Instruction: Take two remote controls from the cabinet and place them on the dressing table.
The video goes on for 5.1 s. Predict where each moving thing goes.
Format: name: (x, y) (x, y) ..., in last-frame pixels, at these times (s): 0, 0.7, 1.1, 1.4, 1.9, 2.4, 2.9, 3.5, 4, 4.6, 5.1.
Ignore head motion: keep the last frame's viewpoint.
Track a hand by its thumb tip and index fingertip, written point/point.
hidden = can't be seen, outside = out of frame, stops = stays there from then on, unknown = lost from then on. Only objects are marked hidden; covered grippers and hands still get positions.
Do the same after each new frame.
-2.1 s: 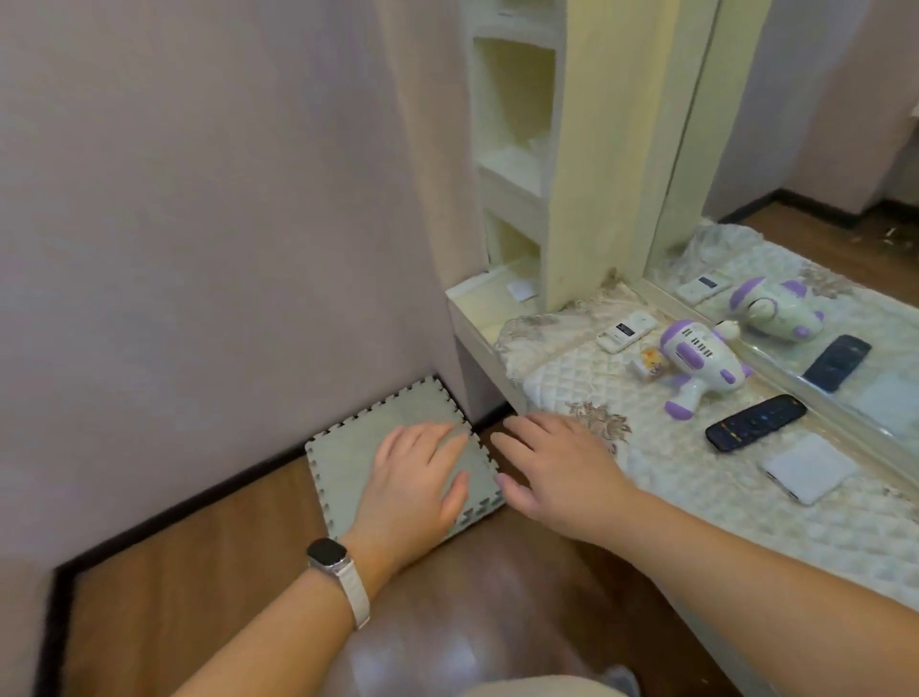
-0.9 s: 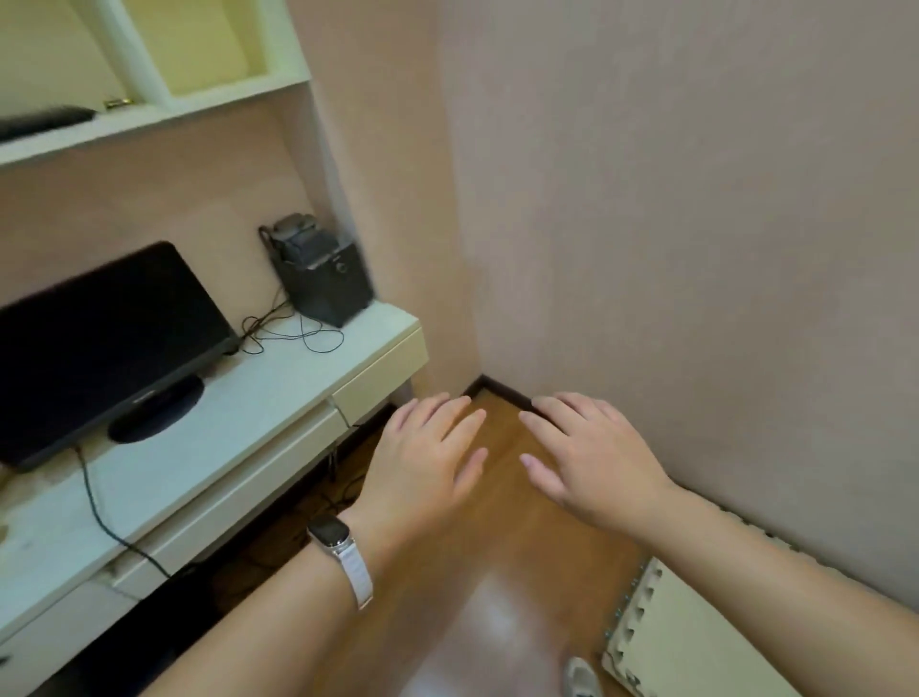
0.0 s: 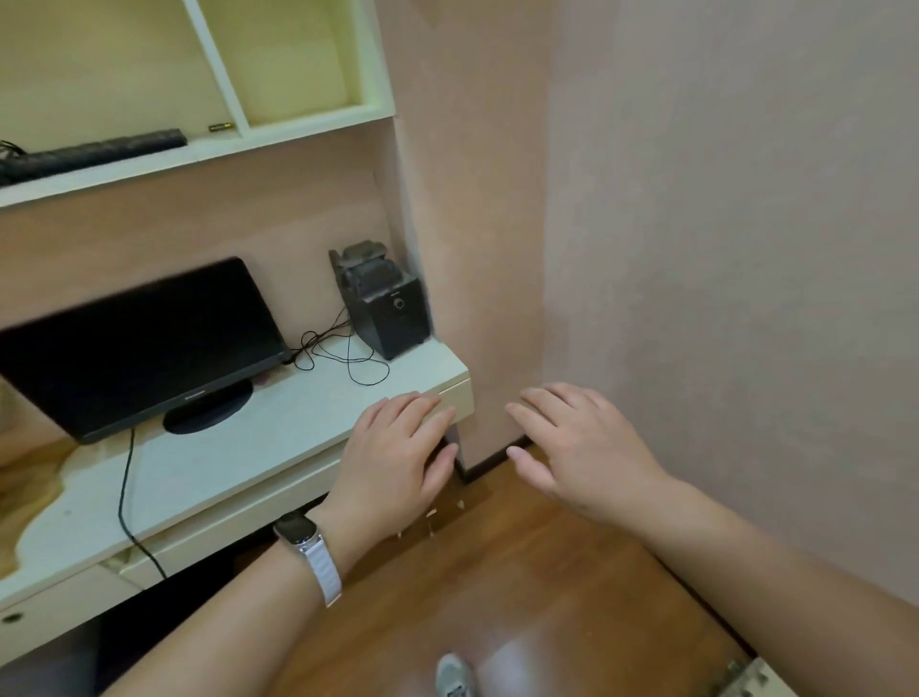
black remote with colored buttons: (439, 168) (439, 168) (439, 168) (439, 168) (439, 168) (439, 168) outside outside outside (240, 22) (351, 166)
white remote with exposed batteries: (550, 170) hidden hidden hidden hidden hidden outside outside outside (329, 13) (371, 141)
left hand: (449, 447)/(445, 414) (392, 317)/(393, 300) (380, 269)/(377, 255) (379, 213)/(372, 199) (328, 107)/(315, 88) outside outside outside outside (254, 31)/(251, 16) (310, 150)/(310, 141)
right hand: (517, 448)/(522, 412) (427, 302)/(437, 289) (413, 256)/(418, 243) (411, 200)/(411, 187) (360, 87)/(354, 72) outside outside outside outside (332, 14)/(342, 5) (363, 134)/(358, 119)

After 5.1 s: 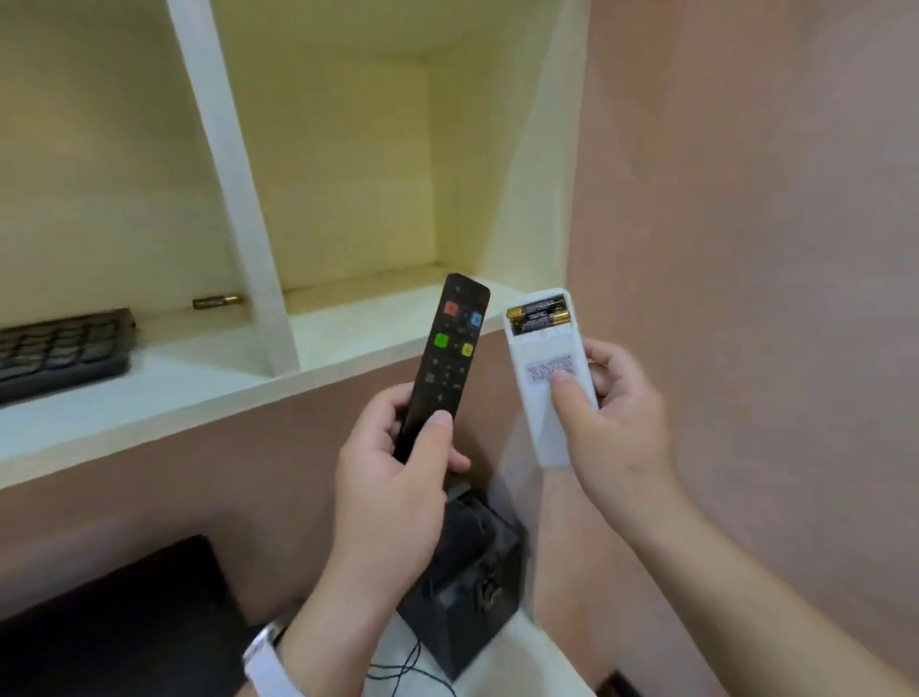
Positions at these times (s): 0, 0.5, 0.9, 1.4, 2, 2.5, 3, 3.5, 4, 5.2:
black remote with colored buttons: (442, 366) (671, 581) outside hidden hidden hidden hidden hidden hidden hidden
white remote with exposed batteries: (551, 377) (846, 649) hidden hidden hidden hidden hidden hidden hidden hidden
left hand: (439, 411)/(448, 397) (670, 638)/(686, 625) unknown
right hand: (555, 374)/(560, 351) (885, 679)/(890, 656) unknown

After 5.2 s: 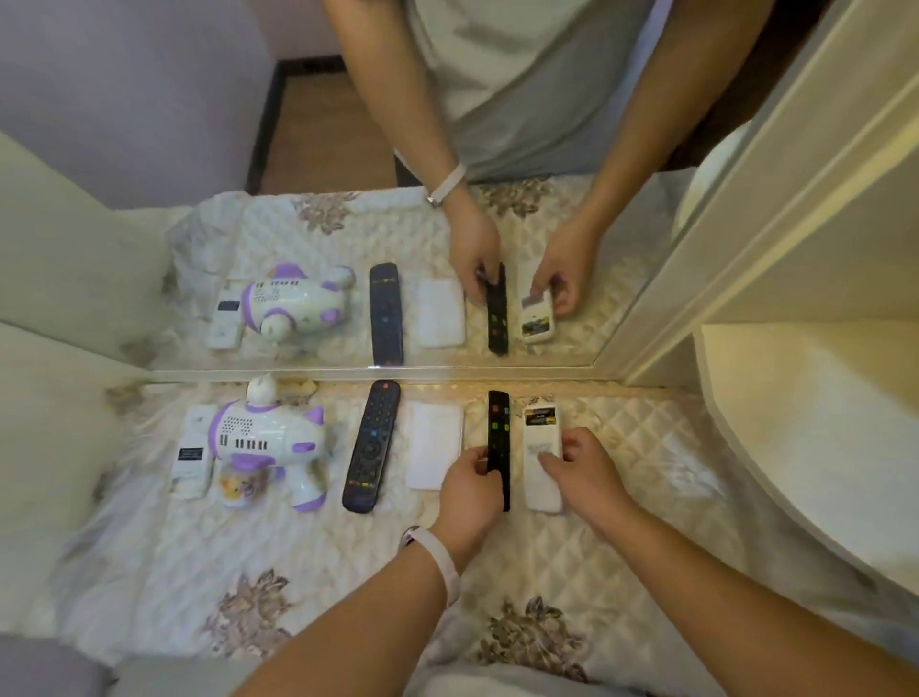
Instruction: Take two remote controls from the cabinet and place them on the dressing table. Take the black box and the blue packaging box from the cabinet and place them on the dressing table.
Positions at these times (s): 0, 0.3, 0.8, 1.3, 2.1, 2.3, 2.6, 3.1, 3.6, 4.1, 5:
white remote with exposed batteries: (543, 456) (541, 454) (554, 421) (554, 421) hidden hidden hidden hidden hidden hidden hidden
left hand: (494, 470)/(502, 449) (494, 488)/(507, 462) (422, 575)/(409, 534) outside unknown
right hand: (542, 453)/(554, 442) (553, 452)/(555, 436) (466, 514)/(467, 467) outside unknown

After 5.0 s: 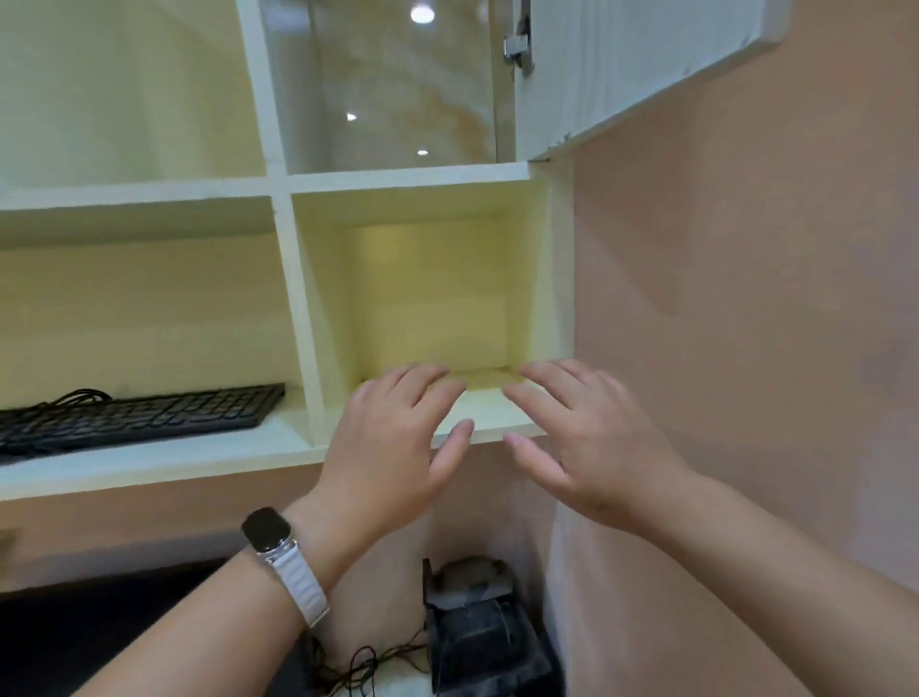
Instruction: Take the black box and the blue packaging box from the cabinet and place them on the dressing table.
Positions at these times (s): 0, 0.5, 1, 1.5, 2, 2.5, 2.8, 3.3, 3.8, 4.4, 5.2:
flat black box: hidden (381, 160) (388, 166) (382, 164) (344, 157) (323, 157) (294, 157) (309, 279) (431, 451) (471, 656) hidden
light blue packaging box: hidden (406, 160) (406, 180) (405, 181) (382, 164) (406, 152) (400, 132) (468, 307) (536, 482) outside hidden
left hand: (463, 422)/(454, 389) (393, 191)/(388, 154) (426, 200)/(383, 190) (424, 193)/(381, 175) (350, 151)/(345, 147) (313, 182)/(301, 161) (285, 195)/(280, 158) (306, 310)/(301, 286) (421, 469)/(424, 456) (452, 688)/(495, 659) unknown
right hand: (512, 432)/(518, 396) (428, 194)/(443, 171) (411, 174)/(426, 173) (410, 178)/(439, 192) (379, 151)/(432, 177) (409, 172)/(434, 165) (432, 145)/(437, 134) (470, 314)/(478, 309) (538, 467)/(535, 460) outside unknown

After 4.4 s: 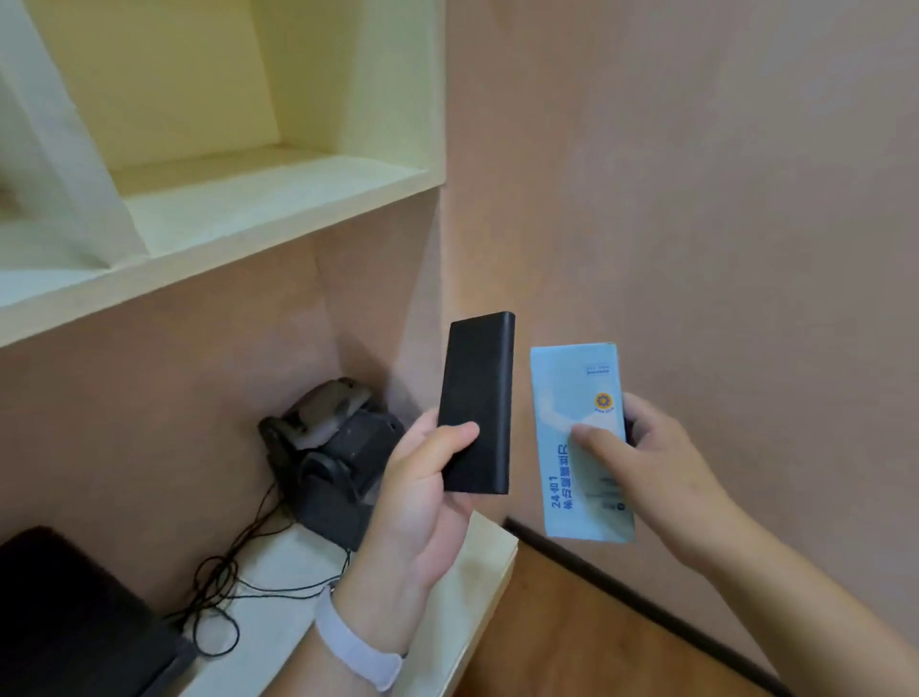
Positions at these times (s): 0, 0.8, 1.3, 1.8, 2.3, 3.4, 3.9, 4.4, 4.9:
left hand: (484, 432)/(488, 396) outside unknown

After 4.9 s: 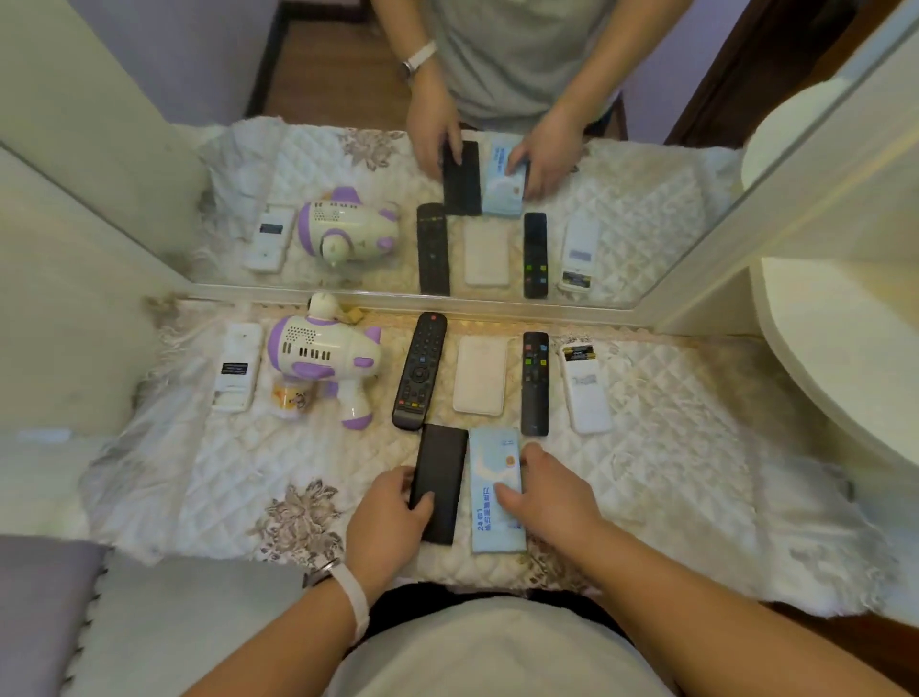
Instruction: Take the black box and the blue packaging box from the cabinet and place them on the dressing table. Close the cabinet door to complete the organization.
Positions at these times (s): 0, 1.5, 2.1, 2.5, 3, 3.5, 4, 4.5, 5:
flat black box: (438, 484) outside hidden hidden hidden hidden hidden hidden hidden
light blue packaging box: (497, 489) outside hidden hidden hidden hidden hidden hidden hidden
left hand: (431, 491)/(420, 474) outside unknown
right hand: (498, 482)/(513, 464) outside unknown

